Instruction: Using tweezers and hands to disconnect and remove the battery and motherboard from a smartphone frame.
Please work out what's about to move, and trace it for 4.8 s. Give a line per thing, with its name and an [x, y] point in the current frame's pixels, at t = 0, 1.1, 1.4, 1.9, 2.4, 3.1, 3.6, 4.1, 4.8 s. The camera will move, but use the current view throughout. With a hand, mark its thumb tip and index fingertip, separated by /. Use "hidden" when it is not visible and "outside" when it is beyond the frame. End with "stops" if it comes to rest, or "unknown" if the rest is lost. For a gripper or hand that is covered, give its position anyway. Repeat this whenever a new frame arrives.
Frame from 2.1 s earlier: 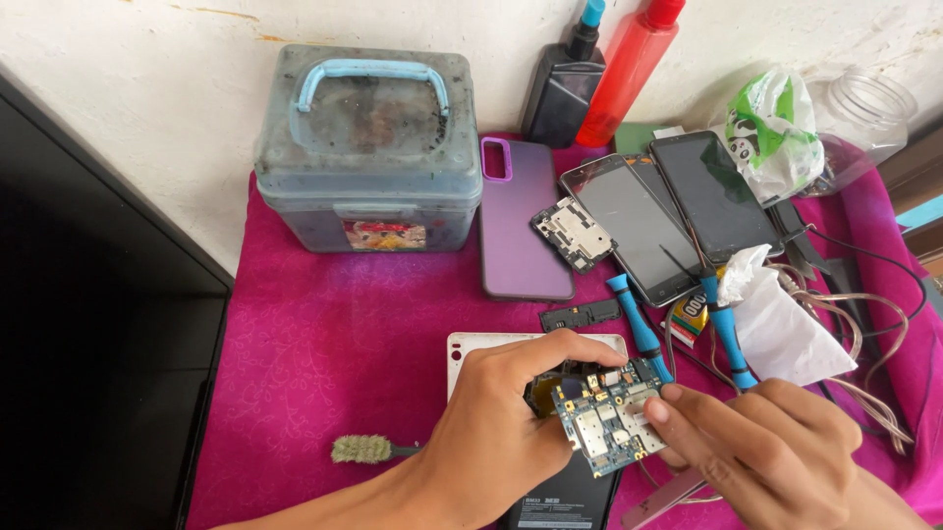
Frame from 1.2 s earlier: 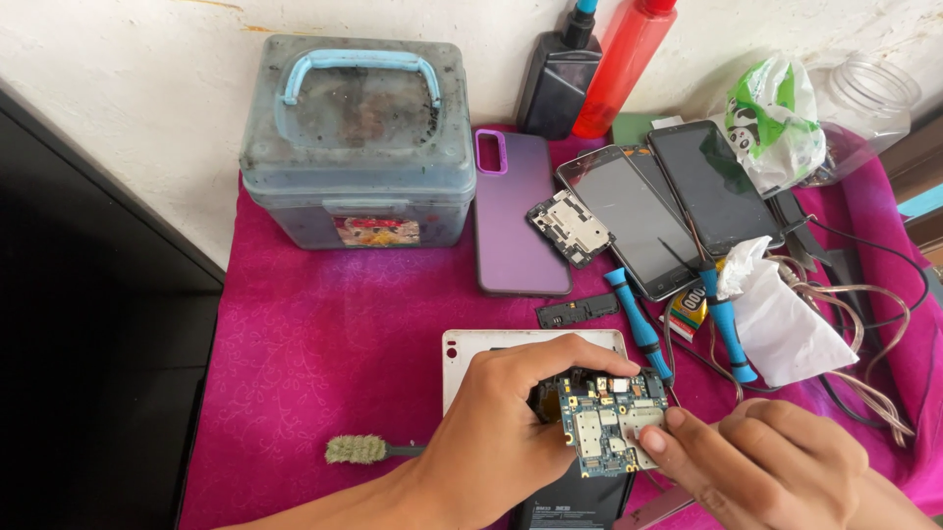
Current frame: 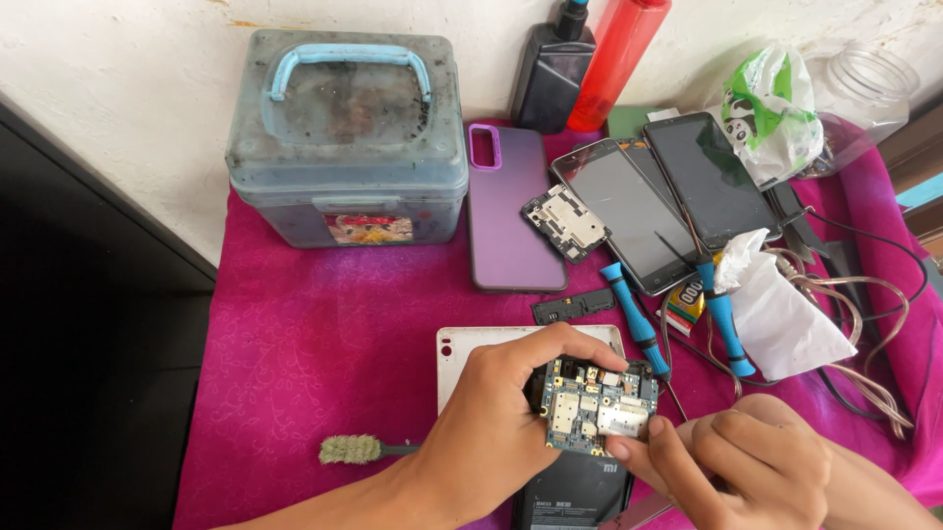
opened black smartphone frame with battery: [575, 471] [587, 437] [587, 432] [554, 437] [574, 461] [574, 460] [580, 465] [575, 463] [570, 466]
blue motherboard with silver shields: [600, 408] [594, 324] [587, 312] [584, 318] [616, 385] [620, 408] [621, 405] [613, 401] [610, 404]
pink tweezers: [648, 509] [703, 374] [702, 354] [702, 373] [682, 465] [706, 498] [704, 496] [762, 449] [707, 388]
left hand: [580, 417]/[621, 371] [591, 352]/[591, 305] [555, 310]/[576, 291] [553, 320]/[575, 297] [592, 367]/[626, 333] [581, 347]/[630, 307] [589, 348]/[617, 362] [581, 351]/[615, 359] [583, 334]/[612, 373]
right hand: [627, 451]/[656, 424] [639, 352]/[615, 308] [636, 330]/[617, 304] [629, 344]/[626, 322] [675, 381]/[674, 380] [702, 409]/[681, 399] [694, 403]/[692, 403] [658, 392]/[653, 354] [630, 383]/[626, 380]

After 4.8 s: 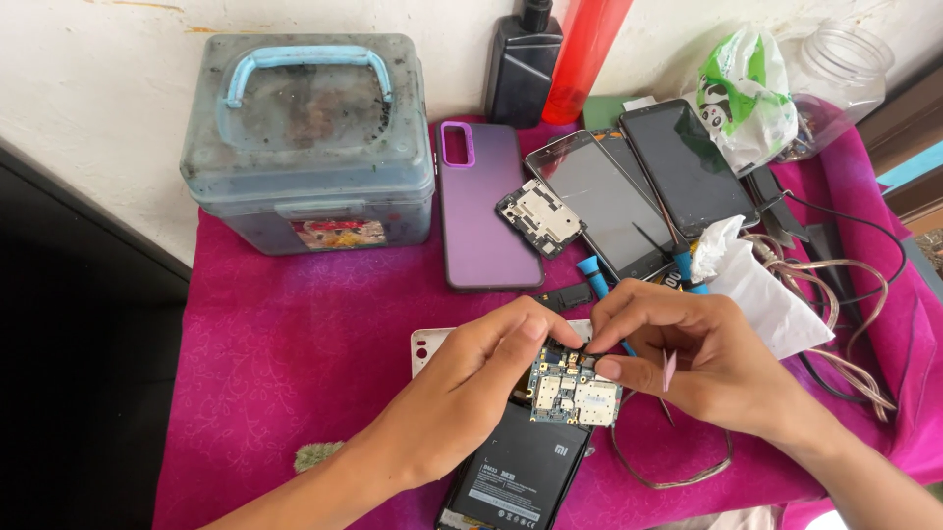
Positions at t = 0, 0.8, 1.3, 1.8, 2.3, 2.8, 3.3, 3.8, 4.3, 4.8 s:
opened black smartphone frame with battery: [533, 449] [529, 441] [528, 451] [527, 447] [526, 453] [523, 456] [533, 460] [535, 472] [540, 478] [531, 460]
blue motherboard with silver shields: [575, 387] [565, 371] [559, 381] [553, 378] [554, 381] [554, 386] [556, 391] [559, 400] [570, 413] [561, 387]
pink tweezers: [670, 368] [686, 384] [643, 339] [746, 332] [745, 396] [748, 423] [722, 452] [660, 428] [758, 444] hidden
left hand: [541, 319]/[576, 357] [554, 411]/[581, 331] [588, 445]/[590, 354] [580, 439]/[591, 345] [589, 443]/[595, 347] [587, 448]/[592, 351] [589, 452]/[595, 355] [595, 456]/[603, 363] [602, 480]/[614, 375] [593, 453]/[598, 345]
right hand: [597, 366]/[592, 363] [618, 388]/[604, 337] [621, 402]/[642, 380] [691, 353]/[675, 345] [661, 414]/[676, 386] [671, 423]/[656, 402] [643, 439]/[649, 412] [669, 467]/[663, 440] [684, 431]/[698, 422] [639, 399]/[620, 322]

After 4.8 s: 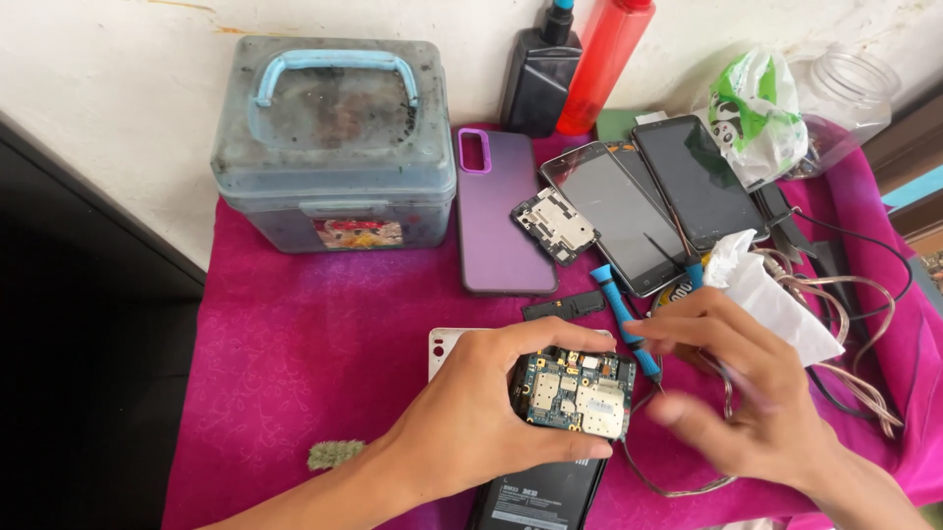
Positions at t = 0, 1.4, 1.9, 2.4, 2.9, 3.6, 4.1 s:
blue motherboard with silver shields: [579, 392] [585, 382] [588, 385] [587, 384] [588, 388] [595, 390] [617, 390]
pink tweezers: hidden [645, 410] [650, 410] [646, 413] [643, 412] [645, 410] [688, 436]
left hand: [610, 458]/[615, 352] [605, 429]/[594, 317] [605, 436]/[592, 333] [604, 433]/[595, 340] [606, 433]/[606, 357] [621, 431]/[607, 340] [600, 422]/[603, 347]
right hand: [654, 407]/[635, 331] [617, 416]/[619, 341] [621, 425]/[621, 351] [615, 427]/[613, 343] [622, 423]/[619, 346] [613, 432]/[626, 358] [621, 430]/[662, 357]

